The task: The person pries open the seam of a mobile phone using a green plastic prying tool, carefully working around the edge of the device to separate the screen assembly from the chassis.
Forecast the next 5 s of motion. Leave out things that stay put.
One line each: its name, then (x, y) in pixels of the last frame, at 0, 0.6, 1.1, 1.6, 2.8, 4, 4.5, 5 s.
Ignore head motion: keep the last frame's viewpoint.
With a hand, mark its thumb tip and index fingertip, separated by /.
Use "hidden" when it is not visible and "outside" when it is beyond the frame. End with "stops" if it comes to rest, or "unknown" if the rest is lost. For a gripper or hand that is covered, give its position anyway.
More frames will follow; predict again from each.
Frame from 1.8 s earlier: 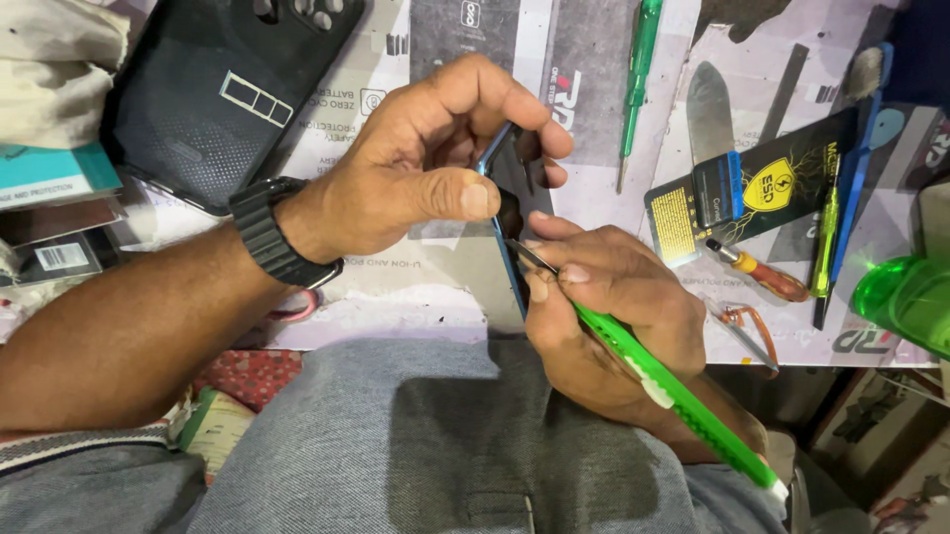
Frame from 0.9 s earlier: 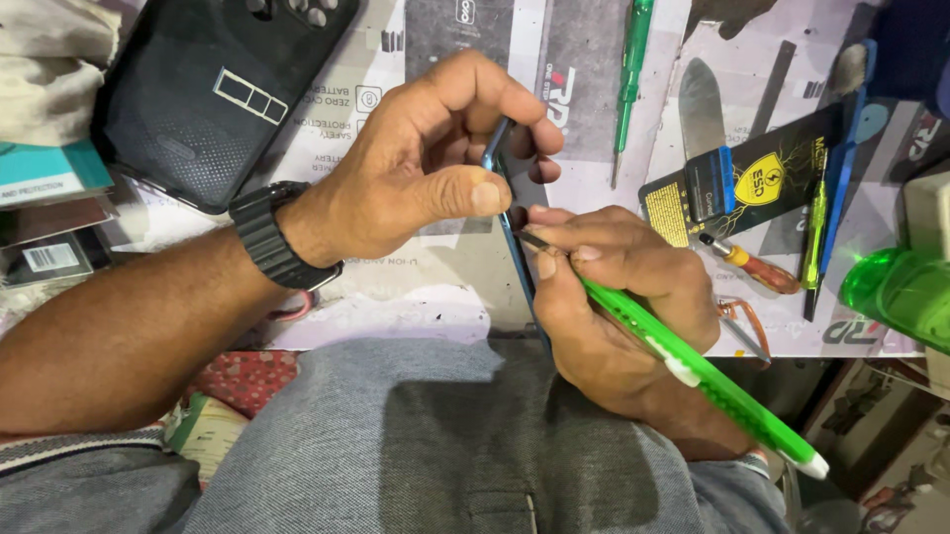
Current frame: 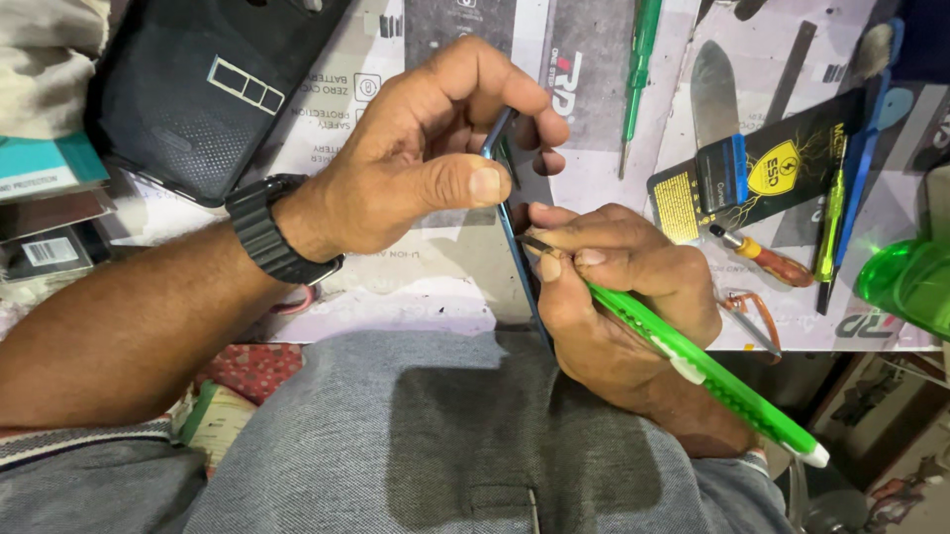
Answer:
green plastic prying knife: (677, 350) (677, 354) (682, 358) (656, 396) (648, 395) (679, 387) (664, 391) (684, 381)
left hand: (491, 189)/(527, 121) (488, 188)/(530, 116) (495, 187)/(523, 116) (498, 196)/(528, 120) (498, 191)/(519, 117) (514, 211)/(513, 138) (509, 202)/(509, 144) (491, 257)/(556, 92)
right hand: (546, 248)/(604, 253) (546, 264)/(598, 255) (547, 264)/(606, 256) (539, 288)/(576, 280) (534, 309)/(566, 284) (544, 249)/(593, 253) (534, 266)/(577, 262) (550, 245)/(601, 248)

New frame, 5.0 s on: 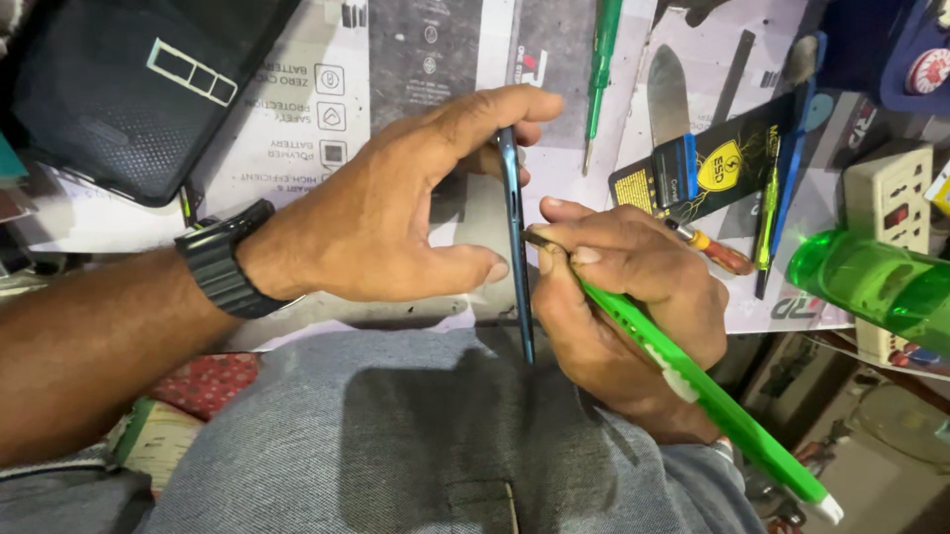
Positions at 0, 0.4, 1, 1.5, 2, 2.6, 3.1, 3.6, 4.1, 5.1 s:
blue smartphone: (518, 242) (518, 247) (510, 249) (507, 239) (504, 225) (497, 218) (496, 218) (503, 216) (508, 207) (511, 201)
green plastic prying knife: (683, 374) (661, 380) (654, 381) (692, 330) (661, 400) (641, 400) (643, 395) (692, 358) (701, 372) (704, 377)
left hand: (485, 260)/(554, 96) (502, 254)/(547, 103) (515, 223)/(541, 125) (512, 202)/(532, 121) (502, 191)/(525, 101) (500, 247)/(522, 88) (500, 247)/(521, 75) (515, 246)/(521, 75) (518, 230)/(517, 110) (524, 223)/(502, 135)
right hand: (545, 246)/(602, 250) (541, 255)/(592, 259) (529, 257)/(582, 262) (543, 268)/(594, 270) (538, 310)/(557, 303) (525, 301)/(542, 298) (523, 293)/(543, 299) (539, 291)/(587, 272) (547, 307)/(589, 297) (577, 316)/(589, 288)

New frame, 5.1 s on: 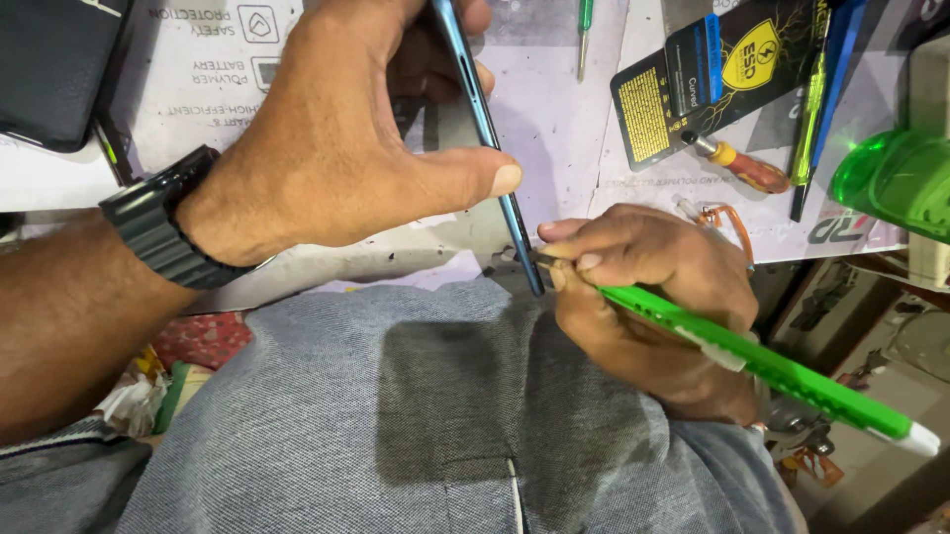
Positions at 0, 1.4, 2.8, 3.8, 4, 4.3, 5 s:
green plastic prying knife: (730, 347) (738, 346) (664, 418) (717, 364) (672, 403) (675, 412) (896, 175)
left hand: (509, 170)/(473, 54) (498, 165)/(471, 53) (497, 170)/(465, 53) (492, 163)/(465, 56) (487, 161)/(461, 57) (492, 167)/(467, 64) (504, 192)/outside
right hand: (578, 277)/(591, 245) (567, 287)/(610, 264) (551, 291)/(582, 295) (576, 290)/(609, 272) (569, 313)/(571, 302) (572, 326)/(583, 301) (662, 210)/(720, 111)

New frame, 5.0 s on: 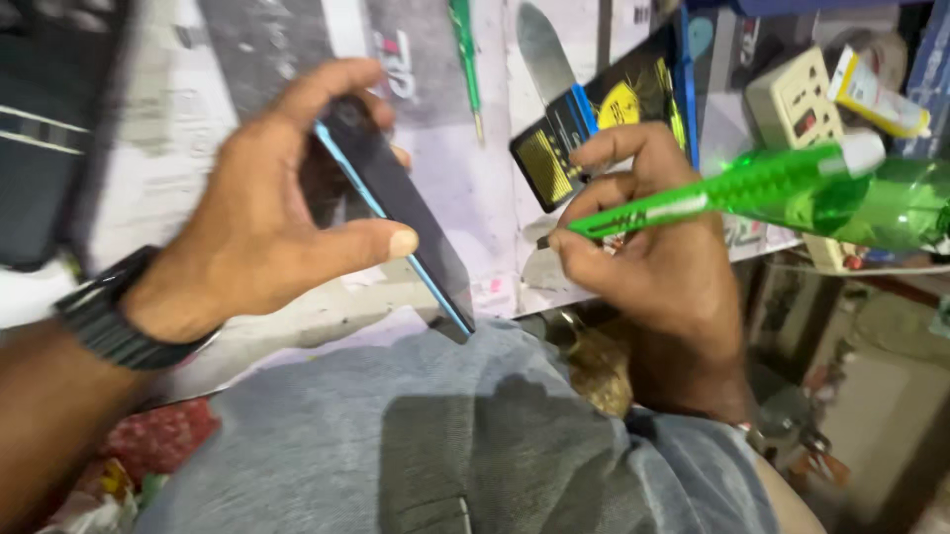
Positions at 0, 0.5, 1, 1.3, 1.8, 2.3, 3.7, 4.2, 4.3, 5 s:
blue smartphone: (395, 212) (461, 191) (443, 212) (438, 187) (416, 198) (424, 178) (443, 143) (433, 165) (425, 177) (442, 201)
green plastic prying knife: (710, 196) outside stops
black phone case: (52, 119) (52, 119) (52, 119) (52, 119) (52, 119) (52, 119) hidden (7, 72) outside outside
SIM card tray: (37, 133) (37, 133) (37, 133) (37, 133) (37, 133) (37, 133) hidden hidden hidden (255, 163)
green tester screwdriver: (468, 59) (468, 59) (523, 24) (517, 29) stops
left hand: (413, 246)/(390, 68) (402, 204)/(432, 111) (422, 204)/(426, 154) (405, 174)/(405, 123) (387, 176)/(369, 47) (367, 139)/(401, 79) outside (15, 127)/(12, 125) outside (219, 177)/(226, 173)
right hand: (560, 245)/(587, 161) (513, 200)/(550, 150) (482, 216)/(524, 138) (476, 240)/(479, 156) (473, 238)/(453, 181) (485, 183)/(450, 148) (465, 156)/(453, 127) (457, 173)/(443, 132) (452, 182)/(435, 140) (476, 174)/(402, 155)

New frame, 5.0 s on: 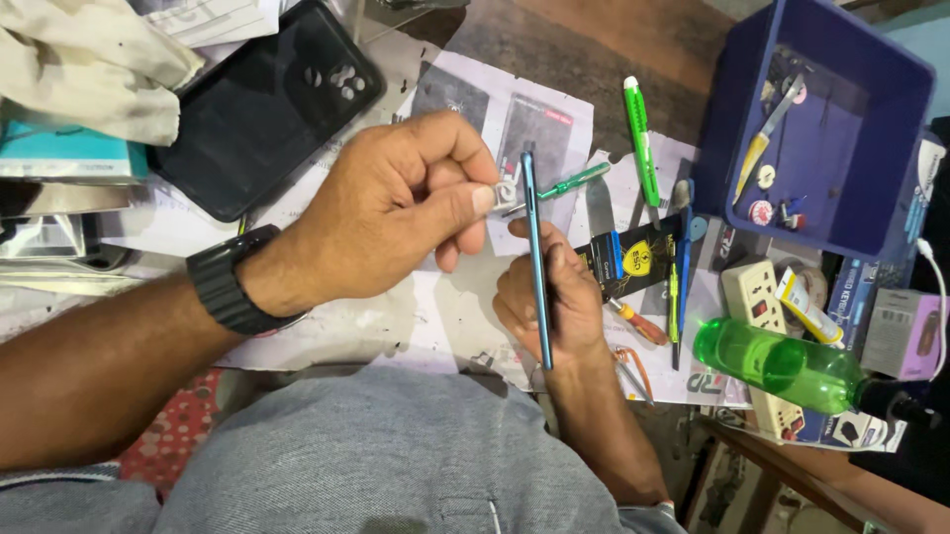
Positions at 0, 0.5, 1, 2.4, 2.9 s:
blue smartphone: (537, 260) (530, 261) (530, 251) (532, 239) (531, 250)
SIM card tray: (502, 194) (504, 206) (491, 198) (478, 192) (488, 202)
left hand: (490, 194)/(486, 194) (494, 202)/(488, 206) (477, 193)/(475, 200) (468, 188)/(457, 191) (477, 203)/(521, 143)
right hand: (567, 247)/(518, 226) (565, 249)/(534, 237) (561, 257)/(522, 228) (540, 265)/(547, 220) (551, 260)/(530, 222)

